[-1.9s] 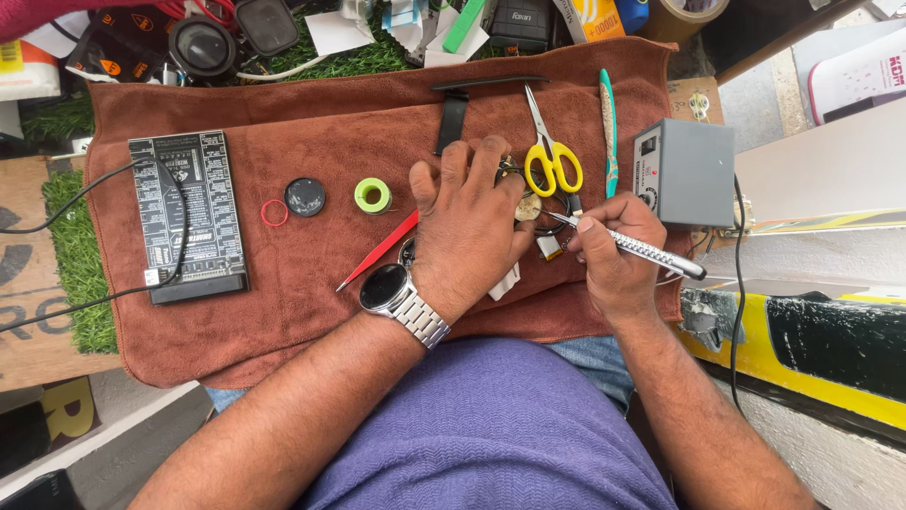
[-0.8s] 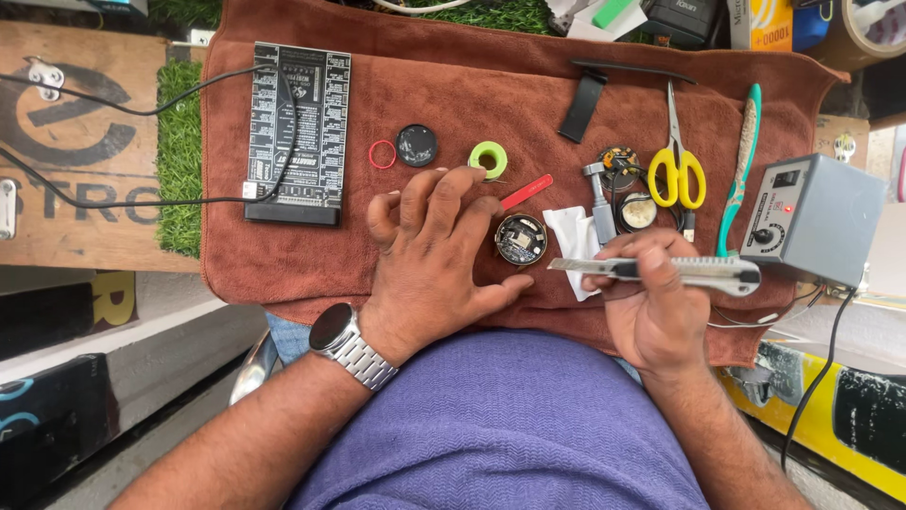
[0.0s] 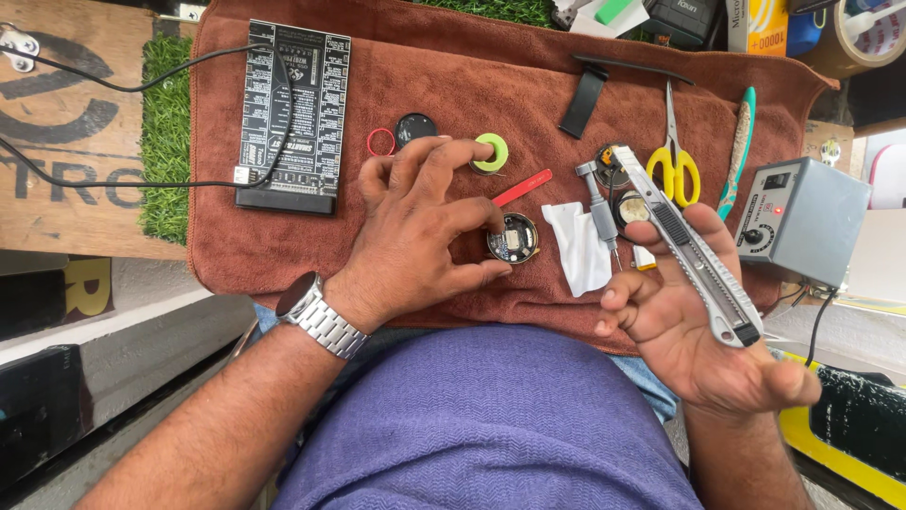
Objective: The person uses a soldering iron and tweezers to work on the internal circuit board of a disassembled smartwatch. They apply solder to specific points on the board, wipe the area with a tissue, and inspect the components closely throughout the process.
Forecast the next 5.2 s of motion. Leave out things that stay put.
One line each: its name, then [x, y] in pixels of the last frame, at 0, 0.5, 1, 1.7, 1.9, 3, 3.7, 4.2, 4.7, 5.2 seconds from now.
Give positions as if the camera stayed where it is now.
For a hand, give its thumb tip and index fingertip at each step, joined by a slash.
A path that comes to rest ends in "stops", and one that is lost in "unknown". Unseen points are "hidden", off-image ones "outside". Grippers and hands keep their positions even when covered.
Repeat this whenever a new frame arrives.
silver utility knife: [688, 248] [581, 295] [569, 282] [577, 278] [579, 279] [548, 247] [544, 243] [668, 212] [719, 175] [712, 176]
left hand: [512, 280]/[499, 236] [506, 275]/[497, 230] [500, 277]/[499, 219] [493, 210]/[474, 202] [492, 204]/[470, 198] [478, 255]/[498, 222] [489, 262]/[497, 223] [487, 262]/[497, 218] [497, 272]/[508, 203] [515, 283]/[513, 218]
right hand: [809, 381]/[694, 206] [599, 339]/[600, 323] [596, 297]/[587, 271] [596, 284]/[582, 255] [598, 285]/[586, 256] [586, 280]/[565, 249] [582, 277]/[560, 248] [667, 246]/[680, 210] [700, 194]/[722, 172] [700, 210]/[718, 182]

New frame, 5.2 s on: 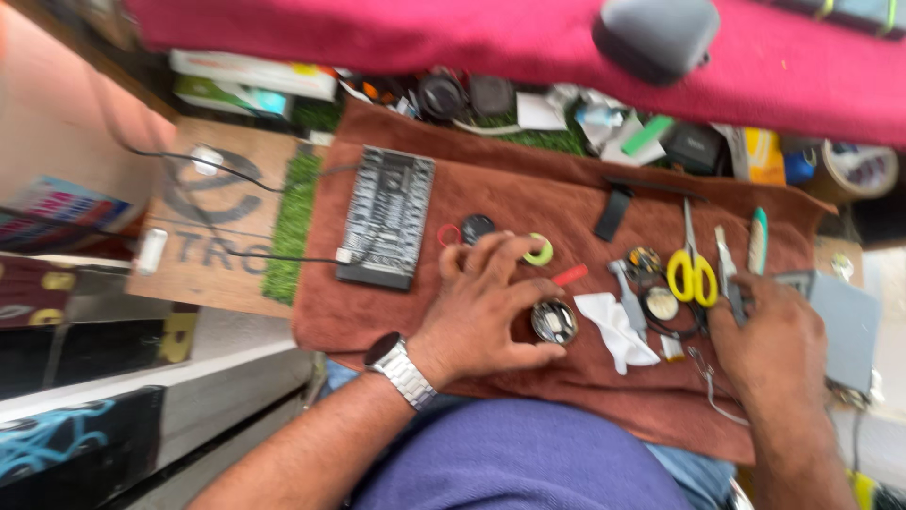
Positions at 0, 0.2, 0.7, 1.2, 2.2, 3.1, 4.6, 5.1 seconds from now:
silver utility knife: [729, 276] [717, 255] [737, 295] stops
blue soldering iron: hidden hidden hidden [769, 379] [721, 362] [702, 330] [795, 319] [672, 342]
red tweezers: [565, 278] [565, 278] [565, 278] [565, 278] [545, 278] [573, 283] [511, 302] [499, 260]
left hand: [554, 356]/[553, 300] [497, 226]/[484, 194] outside outside/[810, 495] [512, 296]/[509, 279] [549, 332]/[535, 292] [527, 343]/[510, 331] [520, 283]/[515, 270]
right hand: [722, 306]/[738, 282] [706, 282]/[729, 260] [696, 306]/[724, 287] [764, 460]/[789, 354] [687, 369]/[719, 343] [682, 346]/[692, 315] [824, 326]/[813, 323] [675, 345]/[673, 332]

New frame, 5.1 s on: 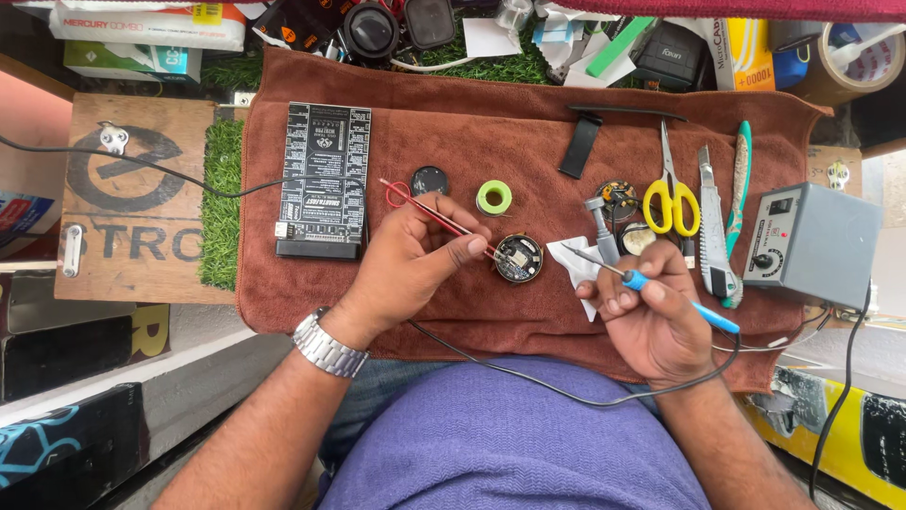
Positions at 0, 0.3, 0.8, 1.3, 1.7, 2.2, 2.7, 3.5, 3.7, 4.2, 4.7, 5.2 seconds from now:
blue soldering iron: [648, 286] [658, 281] [652, 280] [649, 280] [647, 280] [647, 279] [649, 279] [645, 283] [641, 284] [640, 284] [640, 286] [640, 303]
left hand: [479, 243]/[473, 231] [483, 257]/[475, 245] [481, 257]/[471, 242] [482, 256]/[473, 244] [489, 263]/[478, 252] [497, 253]/[484, 250] [497, 251]/[486, 245] [491, 245]/[478, 242] stops
right hand: [651, 289]/[649, 275] [655, 284]/[656, 276] [654, 278]/[652, 268] [651, 283]/[652, 271] [648, 280]/[648, 268] [649, 280]/[649, 268] [653, 280]/[654, 275] [649, 284]/[649, 278] [645, 286]/[645, 272] [646, 288]/[646, 273] [642, 288]/[643, 281] [612, 305]/[627, 290]

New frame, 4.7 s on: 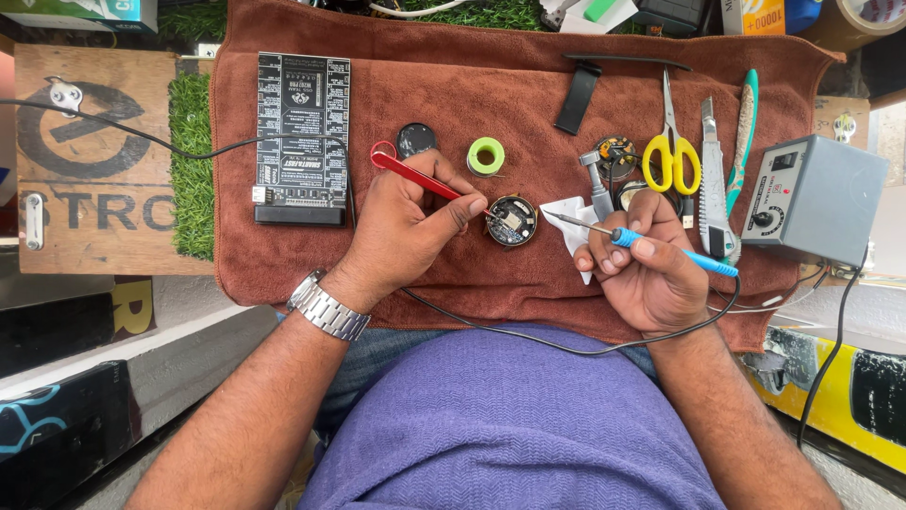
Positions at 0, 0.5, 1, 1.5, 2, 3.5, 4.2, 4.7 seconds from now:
blue soldering iron: [640, 244] [639, 262] [613, 265] stops
right hand: [643, 247]/[643, 239] [610, 265]/[626, 249] [572, 260]/[594, 250] [567, 255]/[586, 242] [573, 257]/[594, 247] stops

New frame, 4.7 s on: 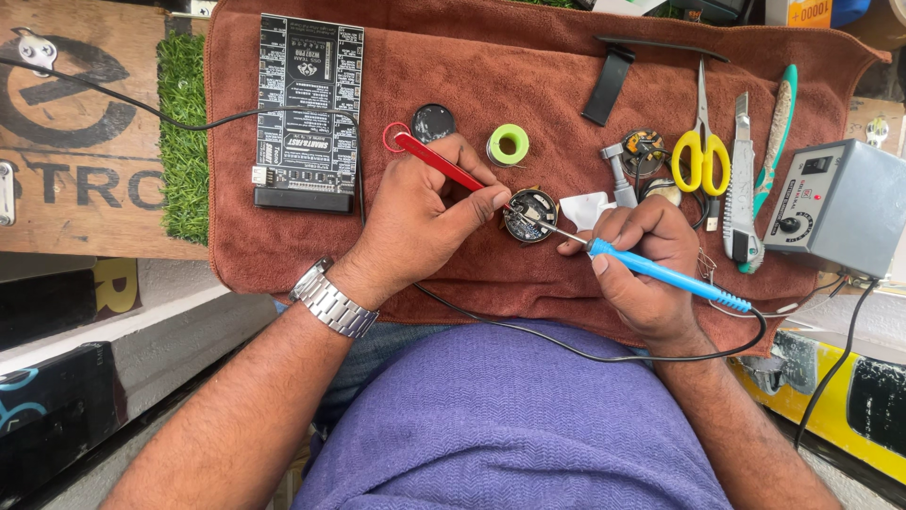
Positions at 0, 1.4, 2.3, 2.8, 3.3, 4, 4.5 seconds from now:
blue soldering iron: [636, 264] [631, 260] [634, 268] [608, 292] [600, 291] stops
right hand: [597, 255]/[621, 246] [594, 251]/[615, 242] [591, 255]/[613, 244] [562, 267]/[585, 262] [558, 267]/[580, 262] [559, 272]/[579, 266] [552, 270]/[573, 261]

